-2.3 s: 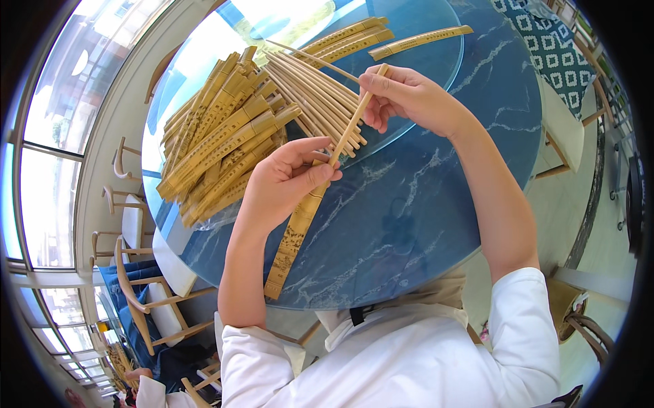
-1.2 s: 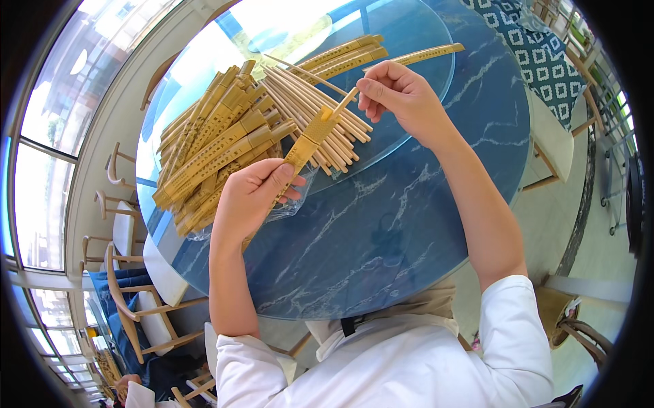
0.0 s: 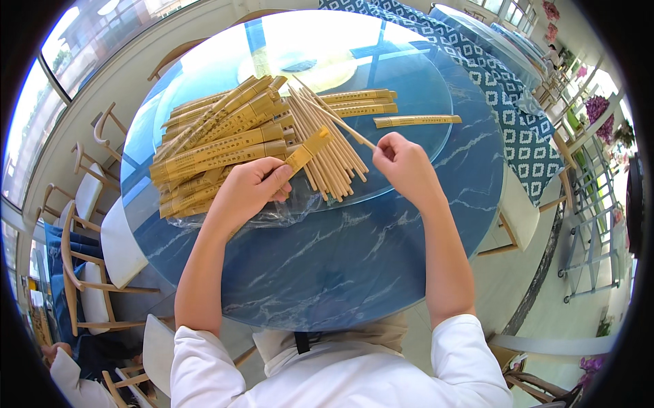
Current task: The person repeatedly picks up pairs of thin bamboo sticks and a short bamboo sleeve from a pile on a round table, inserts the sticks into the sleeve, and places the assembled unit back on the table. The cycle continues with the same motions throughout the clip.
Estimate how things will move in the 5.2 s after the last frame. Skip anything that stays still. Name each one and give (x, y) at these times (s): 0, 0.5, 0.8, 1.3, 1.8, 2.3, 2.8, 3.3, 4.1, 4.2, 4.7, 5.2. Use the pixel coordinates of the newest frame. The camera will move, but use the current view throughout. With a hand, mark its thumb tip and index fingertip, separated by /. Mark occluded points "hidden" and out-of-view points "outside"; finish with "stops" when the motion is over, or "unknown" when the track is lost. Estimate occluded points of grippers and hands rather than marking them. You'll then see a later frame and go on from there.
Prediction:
yellow printed chopstick sleeve: (284, 170) (278, 177) (290, 179) (300, 186) (301, 184) (298, 177) (296, 176) (287, 178) (294, 172) (290, 167) (244, 158) (244, 158)
thin bamboo chopstick: (340, 122) (416, 119) (414, 147) (407, 148) (371, 142) (345, 144) hidden hidden hidden hidden hidden hidden
left hand: (288, 169)/(289, 178) (290, 173)/(290, 185) (297, 183)/(294, 194) (302, 189)/(299, 193) (300, 186)/(299, 187) (295, 181)/(292, 185) (294, 177)/(291, 185) (283, 179)/(282, 185) (290, 179)/(297, 154) (281, 171)/(288, 149) (219, 142)/(222, 121) (254, 166)/(253, 153)
right hand: (381, 148)/(383, 150) (489, 120)/(478, 126) (479, 121)/(468, 128) (473, 113)/(465, 123) (420, 112)/(407, 118) (363, 143)/(354, 131) (338, 176)/(334, 143) (327, 188)/(329, 153) (340, 158)/(335, 149) (340, 160)/(335, 148) (332, 174)/(331, 166) (314, 191)/(309, 182)

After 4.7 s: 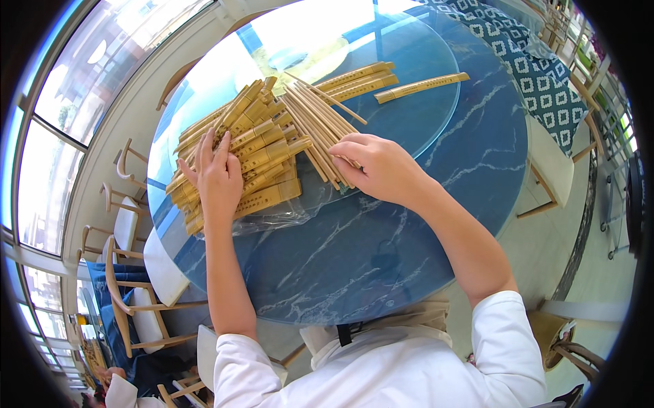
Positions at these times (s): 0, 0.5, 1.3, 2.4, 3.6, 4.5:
yellow printed chopstick sleeve: hidden hidden hidden hidden (345, 129) (318, 138)
yellow printed chopstick sleeve: hidden hidden hidden hidden (344, 131) (318, 140)
left hand: (227, 155)/(225, 134) (261, 171)/(258, 159) (298, 197)/(296, 176) (294, 196)/(294, 182) (307, 172)/(305, 164) (265, 172)/(273, 147)
right hand: (338, 162)/(336, 155) (324, 183)/(316, 175) (324, 184)/(319, 174) (322, 186)/(320, 178) (390, 90)/(386, 85) (370, 113)/(370, 100)

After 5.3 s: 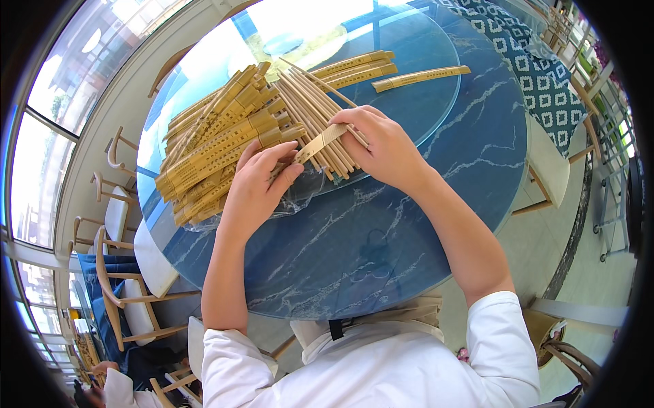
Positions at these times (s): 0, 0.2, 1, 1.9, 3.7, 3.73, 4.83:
yellow printed chopstick sleeve: (302, 155) (302, 155) (276, 149) (264, 150) (261, 189) (261, 189) (260, 197)
yellow printed chopstick sleeve: (304, 157) (304, 157) (295, 190) stops
thin bamboo chopstick: hidden hidden (328, 103) (377, 51) (365, 102) stops
left hand: (296, 167)/(292, 146) (296, 168)/(292, 146) (280, 156)/(276, 135) (270, 146)/(264, 144) (286, 160)/(286, 157) stops
right hand: (343, 132)/(337, 118) (349, 131)/(337, 116) (372, 125)/(375, 126) (448, 55)/(445, 53) (458, 57)/(441, 62) stops

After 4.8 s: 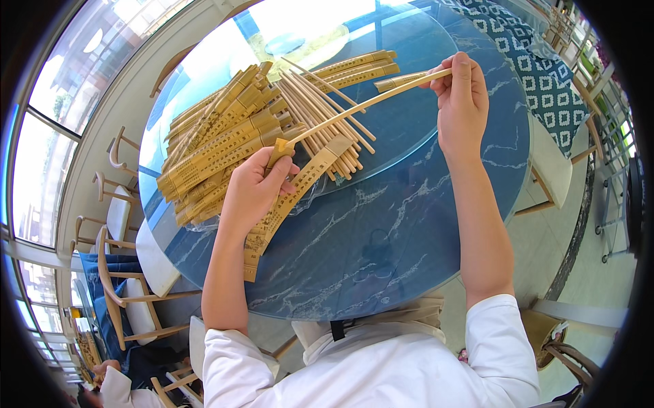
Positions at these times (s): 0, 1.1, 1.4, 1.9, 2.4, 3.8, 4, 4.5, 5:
yellow printed chopstick sleeve: (262, 197) (261, 209) (262, 211) (263, 212) (264, 217) (276, 214) (282, 210) stops
thin bamboo chopstick: (369, 102) (370, 107) (371, 108) (372, 110) (371, 116) (362, 128) (360, 134) (357, 134) (320, 165)
left hand: (288, 159)/(291, 156) (289, 159)/(290, 158) (289, 158)/(292, 158) (287, 159)/(292, 162) (289, 161)/(298, 161) (300, 178)/(312, 177) (307, 182)/(316, 185) (308, 178)/(315, 186) (305, 174)/(313, 179)
right hand: (462, 58)/(442, 64) (460, 56)/(443, 70) (462, 56)/(444, 71) (461, 56)/(443, 72) (457, 56)/(440, 73) (405, 65)/(402, 97) (404, 66)/(400, 96) (397, 69)/(393, 99) (326, 156)/(323, 146)

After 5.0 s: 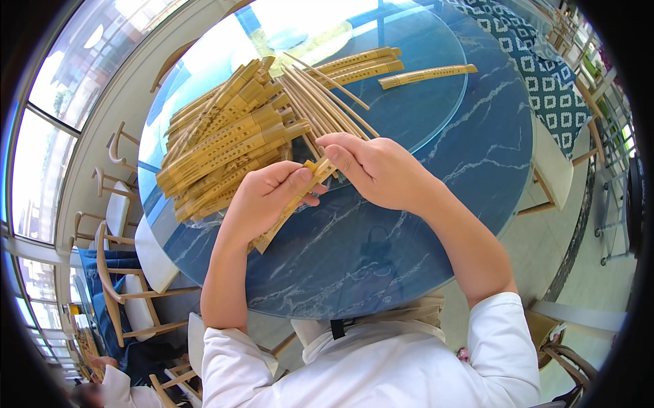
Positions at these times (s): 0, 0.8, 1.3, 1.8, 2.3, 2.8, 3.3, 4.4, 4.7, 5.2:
yellow printed chopstick sleeve: (286, 204) (291, 193) (292, 180) (288, 180) (291, 179) (294, 179) (291, 176) (301, 173) (299, 163) (299, 175)
thin bamboo chopstick: hidden (333, 96) (334, 95) (409, 69) (403, 101) (376, 111) (342, 123) hidden hidden hidden
left hand: (307, 172)/(315, 177) (313, 177)/(317, 180) (313, 174)/(315, 177) (309, 173)/(308, 182) (310, 176)/(307, 182) (313, 178)/(307, 176) (307, 172)/(302, 174) (315, 174)/(311, 153) (308, 169)/(301, 145) (314, 177)/(313, 152)
right hand: (329, 153)/(325, 143) (332, 152)/(337, 159) (374, 127)/(380, 126) (496, 51)/(482, 57) (490, 49)/(476, 61) (427, 57)/(417, 76) (361, 110)/(354, 107) (333, 148)/(332, 143) (357, 124)/(351, 119) (326, 171)/(325, 154)

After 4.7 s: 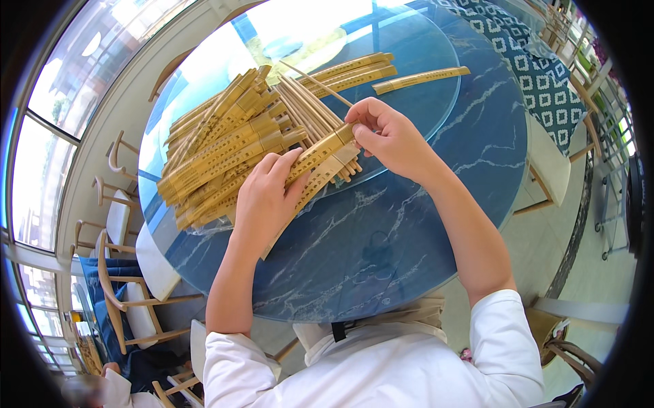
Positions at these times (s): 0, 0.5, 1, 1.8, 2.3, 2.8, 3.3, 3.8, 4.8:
yellow printed chopstick sleeve: (297, 169) (298, 180) (259, 161) (242, 157) (235, 154) stops
yellow printed chopstick sleeve: (307, 191) (307, 191) (307, 191) (295, 202) (304, 168) (302, 167) (291, 181) (282, 185) (282, 205)
thin bamboo chopstick: hidden hidden hidden hidden hidden hidden (330, 109) (370, 74) (387, 111)
left hand: (306, 175)/(299, 151) (312, 183)/(311, 158) (271, 162)/(272, 141) (227, 162)/(220, 134) (301, 177)/(303, 151) (309, 182)/(290, 140) (306, 174)/(308, 148) (290, 158)/(310, 156) (305, 164)/(314, 165)
right hand: (353, 130)/(347, 124) (323, 176)/(322, 160) (326, 159)/(326, 136) (345, 163)/(334, 151) (346, 132)/(344, 124) (341, 148)/(329, 137) (368, 143)/(373, 139) (445, 56)/(438, 60) (459, 57)/(440, 71)

